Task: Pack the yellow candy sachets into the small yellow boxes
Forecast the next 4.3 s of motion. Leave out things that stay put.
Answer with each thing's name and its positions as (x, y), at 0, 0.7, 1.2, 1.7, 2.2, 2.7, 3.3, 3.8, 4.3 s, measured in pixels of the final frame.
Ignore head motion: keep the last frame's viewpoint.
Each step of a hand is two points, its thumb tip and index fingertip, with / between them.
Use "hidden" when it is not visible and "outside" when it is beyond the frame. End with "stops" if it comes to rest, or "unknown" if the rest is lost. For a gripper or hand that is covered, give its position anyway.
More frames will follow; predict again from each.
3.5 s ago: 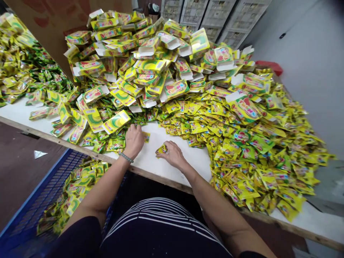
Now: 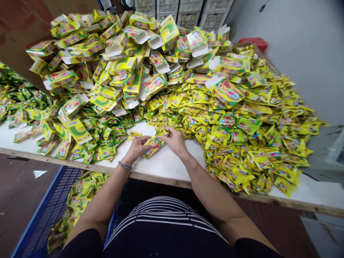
bunch of yellow candy sachets: hidden hidden hidden hidden hidden hidden (160, 142) (159, 143) (160, 134)
left hand: (158, 147)/(156, 141) (153, 142)/(151, 136) (148, 138)/(144, 132) (150, 140)/(144, 134) (151, 141)/(148, 136) (149, 139)/(146, 135) (118, 143)/(118, 143) (135, 120)/(137, 119) (148, 135)/(143, 131)
right hand: (157, 135)/(160, 132) (154, 137)/(153, 134) (152, 137)/(154, 131) (152, 140)/(149, 139) (154, 140)/(152, 139) (153, 141)/(146, 138) (161, 144)/(159, 142) (157, 146)/(160, 137) (160, 133)/(161, 133)

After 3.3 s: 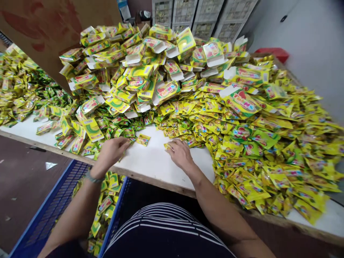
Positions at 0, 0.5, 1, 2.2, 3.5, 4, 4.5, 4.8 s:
small yellow candy box: (92, 129) (92, 129) (92, 129) (92, 129) (150, 146) (159, 146) (161, 145) (161, 150)
bunch of yellow candy sachets: (169, 146) (167, 147) (170, 138) (163, 143) (171, 143) (172, 141) (178, 138) (173, 139)
left hand: (129, 143)/(129, 144) (146, 122)/(148, 122) (158, 138)/(153, 134) (165, 142)/(159, 139) (147, 142)/(146, 138) (162, 147)/(154, 142) (162, 141)/(159, 138) (167, 151)/(165, 147)
right hand: (169, 148)/(167, 146) (165, 150)/(168, 142) (170, 137)/(170, 138) (165, 140)/(167, 139) (168, 140)/(171, 139) (167, 141)/(170, 141) (173, 136)/(175, 134) (168, 140)/(169, 138)

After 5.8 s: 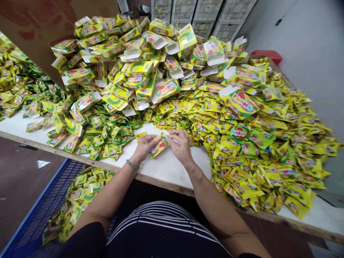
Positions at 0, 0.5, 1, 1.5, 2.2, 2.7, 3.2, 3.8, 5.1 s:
left hand: (161, 139)/(161, 139) (160, 138)/(158, 129) (159, 138)/(156, 133) (161, 141)/(157, 135) (162, 143)/(161, 136) (156, 137)/(156, 134) (122, 153)/(121, 147) (133, 128)/(132, 127) (165, 151)/(166, 147)
right hand: (165, 137)/(163, 138) (162, 138)/(164, 133) (162, 139)/(161, 134) (163, 139)/(161, 138) (164, 139)/(162, 138) (159, 145)/(154, 137) (182, 133)/(177, 123) (178, 135)/(173, 129) unknown

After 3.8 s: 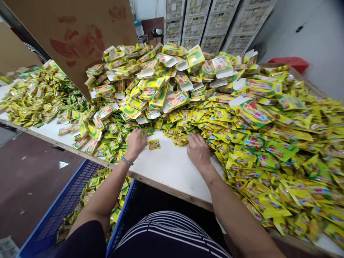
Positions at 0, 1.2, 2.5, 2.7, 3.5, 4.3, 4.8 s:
small yellow candy box: hidden hidden hidden hidden hidden (151, 137) (174, 175)
bunch of yellow and green candy sachets: hidden hidden (184, 156) (181, 159) (171, 160) (185, 157) (181, 159)
left hand: (146, 134)/(145, 133) (176, 158)/(177, 154) (169, 154)/(164, 154) (170, 158)/(165, 155) (174, 158)/(170, 160) (148, 136)/(147, 134) (177, 170)/(173, 167)

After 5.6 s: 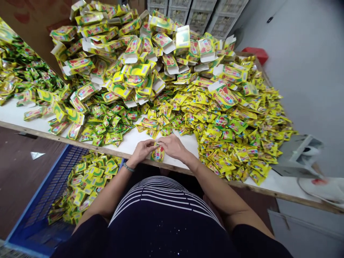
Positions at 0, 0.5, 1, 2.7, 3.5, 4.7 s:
bunch of yellow and green candy sachets: hidden hidden hidden (167, 132) (177, 135) (167, 138)
left hand: (160, 147)/(158, 144) (158, 146)/(156, 142) (159, 147)/(153, 140) (131, 133)/(129, 128) (153, 133)/(146, 127) (150, 128)/(147, 120)
right hand: (160, 142)/(157, 144) (163, 144)/(162, 142) (160, 143)/(158, 145) (165, 133)/(170, 125) (174, 133)/(175, 133) (165, 138)/(165, 137)

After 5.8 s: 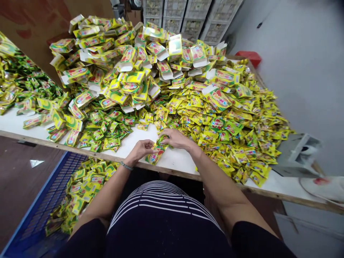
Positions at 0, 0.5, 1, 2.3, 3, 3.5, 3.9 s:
bunch of yellow and green candy sachets: (162, 142) (157, 142) (157, 144) (155, 147) hidden hidden hidden
left hand: (159, 153)/(154, 148) (155, 156)/(155, 149) (161, 153)/(159, 149) (161, 152)/(155, 151) (159, 153)/(158, 149) (154, 152)/(146, 141) (156, 154)/(153, 148)
right hand: (161, 143)/(158, 139) (156, 142)/(156, 142) (157, 143)/(158, 142) (160, 145)/(157, 149) (156, 151)/(153, 147) (161, 146)/(160, 144) (157, 148)/(157, 146)

